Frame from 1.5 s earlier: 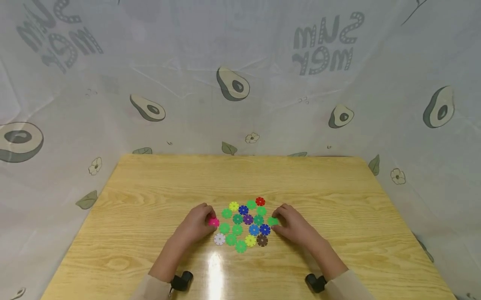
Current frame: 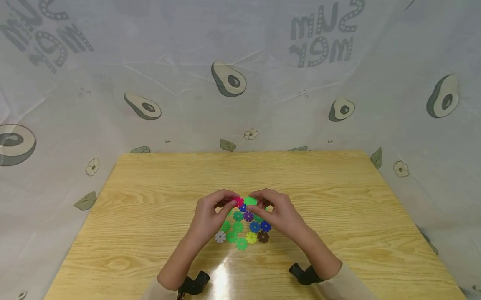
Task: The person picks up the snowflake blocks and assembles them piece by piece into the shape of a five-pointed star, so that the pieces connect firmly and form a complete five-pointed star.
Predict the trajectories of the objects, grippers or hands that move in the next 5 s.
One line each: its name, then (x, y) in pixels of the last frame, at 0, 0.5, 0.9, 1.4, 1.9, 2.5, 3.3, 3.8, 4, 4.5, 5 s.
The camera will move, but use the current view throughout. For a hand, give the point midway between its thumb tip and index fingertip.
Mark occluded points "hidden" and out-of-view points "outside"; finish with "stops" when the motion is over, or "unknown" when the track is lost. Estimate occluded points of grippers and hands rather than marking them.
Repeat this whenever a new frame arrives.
pink snowflake block: (239, 202) (240, 207) (239, 201) (228, 198) (226, 198) (227, 199) (235, 197) (239, 200) (239, 201) (239, 202) (236, 199)
light green snowflake block: (250, 202) (250, 206) (249, 200) (237, 192) (233, 188) (233, 190) (241, 191) (247, 193) (247, 194) (248, 196) (244, 192)
dark blue snowflake block: (265, 226) (265, 226) (265, 226) (265, 226) (266, 227) (267, 221) (261, 199) (254, 199) (253, 200) (252, 202) (247, 199)
left hand: (244, 200) (246, 205) (244, 200) (232, 196) (228, 196) (230, 197) (236, 197) (242, 198) (242, 199) (243, 200) (238, 197)
right hand: (252, 204) (251, 209) (255, 201) (277, 222) (271, 227) (270, 222) (263, 203) (256, 201) (255, 202) (253, 205) (251, 200)

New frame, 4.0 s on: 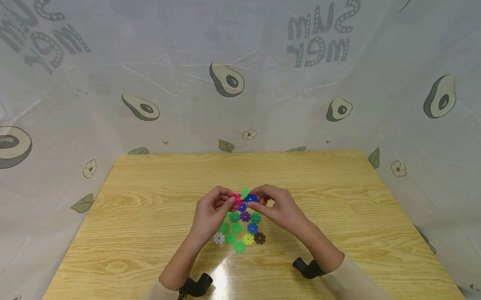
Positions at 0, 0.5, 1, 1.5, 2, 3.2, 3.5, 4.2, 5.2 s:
pink snowflake block: (237, 200) (238, 202) (234, 199) (213, 182) (211, 183) stops
light green snowflake block: (245, 193) (246, 195) (242, 191) (220, 177) (216, 178) (214, 179) stops
dark blue snowflake block: (251, 199) (250, 201) (245, 198) (221, 182) (218, 181) stops
brown snowflake block: (259, 238) (259, 238) (259, 238) (259, 238) (259, 238) (261, 240) (263, 241) (270, 223) (261, 224)
left hand: (240, 198) (241, 200) (237, 196) (216, 182) (213, 183) (212, 187) (212, 187) (221, 199) (236, 205)
right hand: (253, 201) (251, 204) (249, 199) (263, 221) (267, 238) (264, 242) (265, 241) (270, 224) (263, 226)

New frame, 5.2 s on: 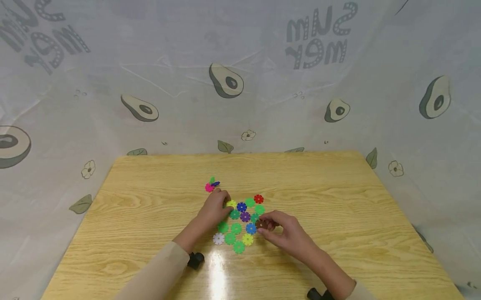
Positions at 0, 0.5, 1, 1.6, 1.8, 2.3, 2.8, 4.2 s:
brown snowflake block: (262, 223) (260, 223) (266, 215) (259, 212) (259, 212) (260, 215) (259, 215) (243, 195)
yellow snowflake block: (232, 204) (232, 203) (235, 201) (250, 212) (250, 211) (250, 215) (250, 214) (236, 200)
left hand: (236, 205) (234, 202) (237, 199) (252, 210) (252, 210) (253, 213) (254, 211) (238, 200)
right hand: (263, 226) (262, 226) (266, 219) (263, 215) (262, 215) (260, 219) (260, 216) (255, 230)

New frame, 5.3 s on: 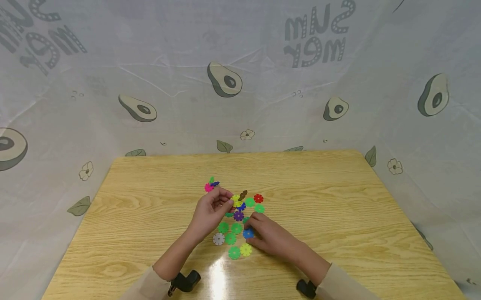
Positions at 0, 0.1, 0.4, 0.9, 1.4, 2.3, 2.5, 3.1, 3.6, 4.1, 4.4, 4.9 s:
brown snowflake block: (243, 195) (243, 195) (243, 195) (243, 194) (245, 196) (247, 198) (243, 197) (248, 199) (249, 203) (244, 193) (214, 186) (207, 195)
yellow snowflake block: (236, 201) (236, 201) (236, 200) (237, 201) (239, 202) (239, 203) (237, 203) (241, 204) (240, 208) (237, 200) (209, 192) (203, 201)
light blue snowflake block: (248, 234) (248, 233) (249, 233) (252, 225) (251, 207) (250, 209) (251, 208) (251, 209) (249, 212) (247, 201) (217, 189) (210, 200)
left hand: (238, 200) (238, 200) (238, 200) (238, 200) (240, 202) (240, 202) (238, 202) (241, 203) (243, 206) (238, 197) (211, 192) (204, 201)
right hand: (250, 235) (250, 235) (251, 234) (255, 228) (253, 209) (252, 211) (254, 210) (253, 210) (253, 214) (255, 202) (267, 206) (259, 220)

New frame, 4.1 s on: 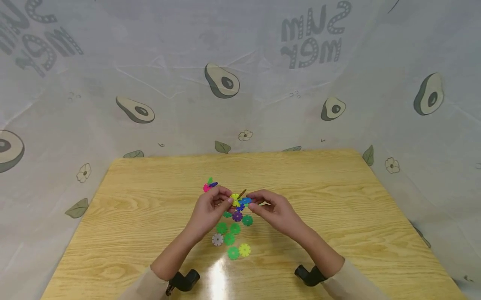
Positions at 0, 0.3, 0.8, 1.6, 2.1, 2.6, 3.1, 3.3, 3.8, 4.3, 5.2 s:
brown snowflake block: (242, 193) (212, 186) (205, 196) (203, 194) stops
yellow snowflake block: (235, 200) (207, 192) (201, 202) (201, 202) (200, 200) stops
light blue snowflake block: (245, 201) (215, 190) (209, 201) (207, 198) (206, 196) (207, 195) (207, 195) (207, 195) (207, 195) (207, 195) hidden
teal snowflake block: (247, 220) (247, 220) (247, 220) (249, 221) (253, 223) (262, 215) (261, 211) (262, 211) (263, 211) (264, 212) (255, 204)
light green snowflake block: hidden (217, 214) (217, 214) (217, 214) (217, 214) (217, 214) (217, 214) (218, 212) (217, 211) (217, 211) (238, 196)
left hand: (236, 197) (209, 193) (202, 202) (201, 201) (199, 200) (211, 207) (224, 214) (223, 213) (222, 213) (222, 211) (241, 195)
right hand: (253, 202) (266, 206) (257, 220) (250, 222) (254, 224) (263, 218) (261, 211) (261, 212) (263, 212) (263, 211) (255, 204)

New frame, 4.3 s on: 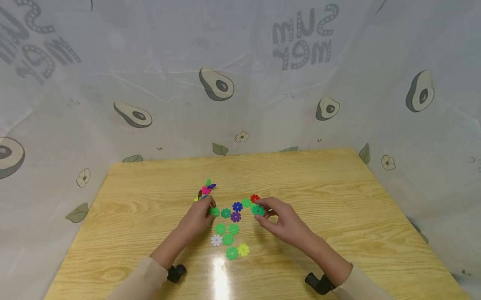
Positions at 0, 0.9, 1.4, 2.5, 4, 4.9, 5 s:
teal snowflake block: (258, 211) (249, 203) (251, 202) (247, 197) (227, 179) (236, 186) (238, 187)
light green snowflake block: (214, 212) (233, 197) (238, 200) (236, 197) (222, 187) (230, 194) (231, 194)
light green snowflake block: (254, 208) (254, 208) (254, 208) (254, 208) (256, 206) (247, 190) (245, 191)
left hand: (220, 212) (237, 195) (240, 198) (240, 195) (223, 188) (231, 193) (232, 194)
right hand: (259, 211) (250, 204) (252, 205) (247, 198) (259, 206) (248, 192) (246, 193)

